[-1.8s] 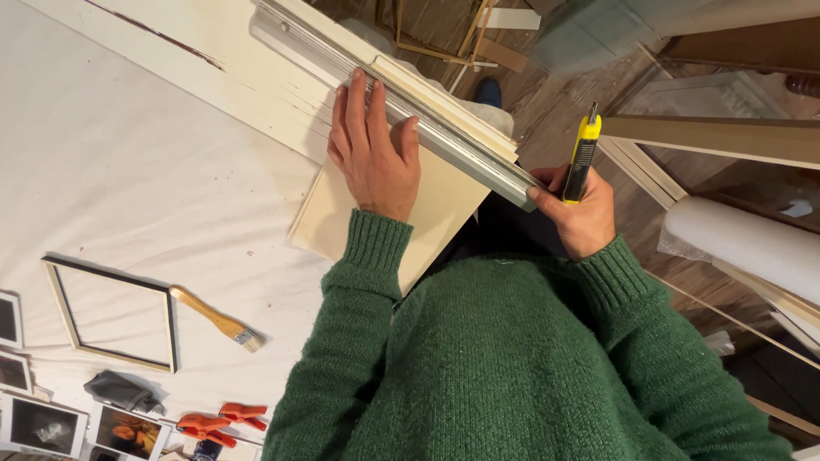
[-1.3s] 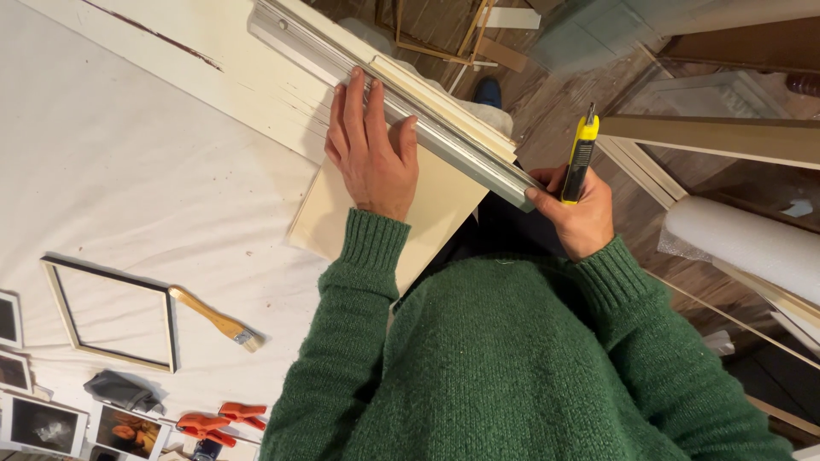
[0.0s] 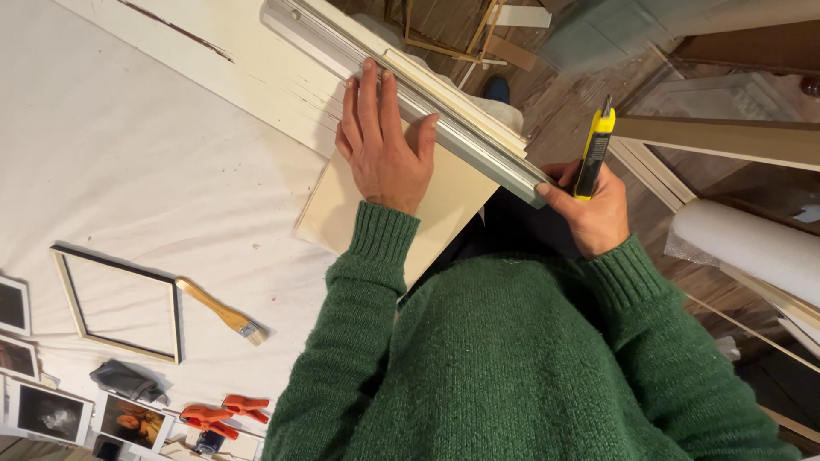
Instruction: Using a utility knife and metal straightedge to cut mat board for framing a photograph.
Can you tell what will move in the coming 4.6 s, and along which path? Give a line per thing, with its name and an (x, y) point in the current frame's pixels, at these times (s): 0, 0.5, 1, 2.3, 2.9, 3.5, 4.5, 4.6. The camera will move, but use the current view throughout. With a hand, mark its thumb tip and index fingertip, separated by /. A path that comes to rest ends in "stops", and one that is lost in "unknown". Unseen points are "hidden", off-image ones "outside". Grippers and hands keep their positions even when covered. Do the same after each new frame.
metal straightedge: (405, 102) (398, 98) (389, 93) (389, 91) (388, 91) (391, 88) (377, 81) (377, 81)
yellow and black utility knife: (596, 152) (609, 132) (560, 158) (550, 164) (549, 161) (534, 129) (433, 82) (432, 79)
left hand: (431, 113)/(384, 74) (434, 112)/(394, 87) (464, 145)/(386, 82) (468, 157)/(389, 79) stops
right hand: (545, 189)/(565, 182) (605, 162)/(608, 142) (562, 179)/(577, 147) (542, 178)/(552, 143) (542, 176)/(552, 141) (524, 146)/(535, 106) (441, 102)/(435, 58) (441, 102)/(435, 58)

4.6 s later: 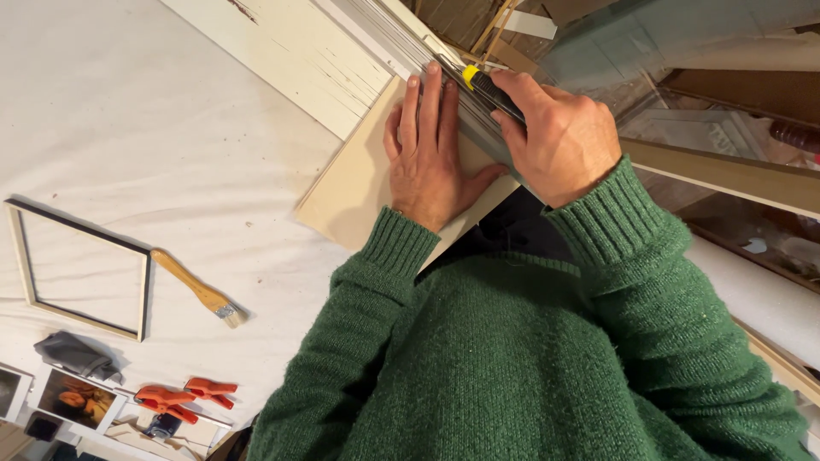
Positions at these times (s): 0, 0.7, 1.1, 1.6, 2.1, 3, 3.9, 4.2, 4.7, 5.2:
metal straightedge: (425, 87) (430, 87) (431, 88) (431, 86) (429, 86) (436, 91) (434, 91) (434, 91) (453, 96) (452, 110)
yellow and black utility knife: (492, 93) (493, 93) (494, 87) (490, 86) (485, 88) (591, 190) (586, 187) (584, 191) (624, 193) (683, 206)
left hand: (504, 169)/(445, 84) (503, 174)/(447, 84) (504, 173)/(446, 84) (503, 174)/(446, 84) (502, 172)/(444, 82) (502, 168)/(437, 83) (503, 166)/(437, 83) (501, 169)/(439, 87) (508, 164)/(437, 94) (515, 170)/(421, 88)
right hand: (496, 117)/(499, 73) (497, 113)/(501, 71) (498, 105)/(499, 63) (497, 107)/(495, 67) (495, 109)/(494, 67) (589, 207)/(593, 170) (587, 200)/(589, 165) (585, 205)/(588, 170) (615, 211)/(627, 174) (676, 220)/(691, 182)

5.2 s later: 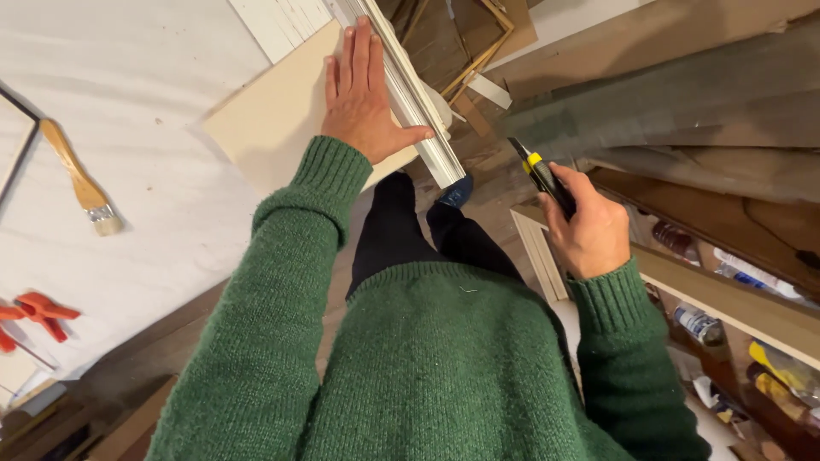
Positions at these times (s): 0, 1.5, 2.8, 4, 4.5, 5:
yellow and black utility knife: (550, 183) (392, 29) (484, 155) (400, 36) (480, 173) (434, 75)
right hand: (544, 195)/(557, 163) (398, 47)/(384, 8) (488, 174)/(478, 141) (407, 56)/(395, 20) (486, 179)/(472, 151) (438, 92)/(429, 54)

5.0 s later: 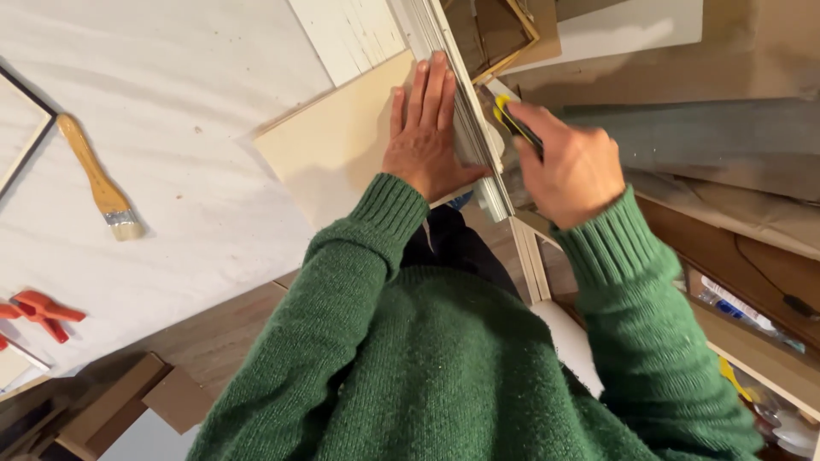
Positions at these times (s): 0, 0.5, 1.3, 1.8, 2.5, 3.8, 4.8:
yellow and black utility knife: (516, 124) (480, 59) (490, 111) (526, 193) (494, 79) (537, 228) (476, 51)
right hand: (518, 141)/(513, 103) (481, 76)/(475, 33) (492, 126)/(485, 89) (535, 210)/(522, 176) (495, 101)/(492, 60) (551, 233)/(537, 206) (477, 71)/(474, 27)

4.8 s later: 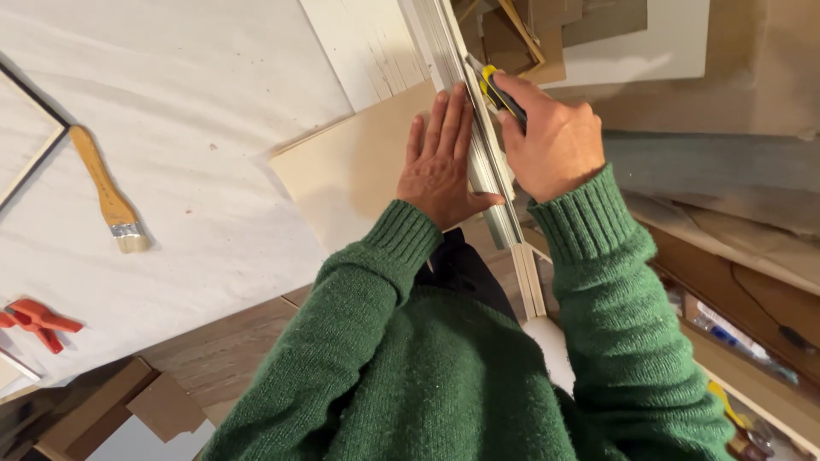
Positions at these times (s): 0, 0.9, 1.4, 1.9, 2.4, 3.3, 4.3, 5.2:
yellow and black utility knife: (502, 96) (519, 174) (541, 234) (530, 145) (494, 103) (531, 219) (496, 95) (531, 213)
right hand: (503, 114)/(502, 74) (521, 191)/(514, 157) (548, 249)/(536, 224) (530, 163)/(529, 126) (492, 118)/(490, 80) (538, 237)/(529, 206) (492, 113)/(493, 74) (536, 229)/(529, 197)

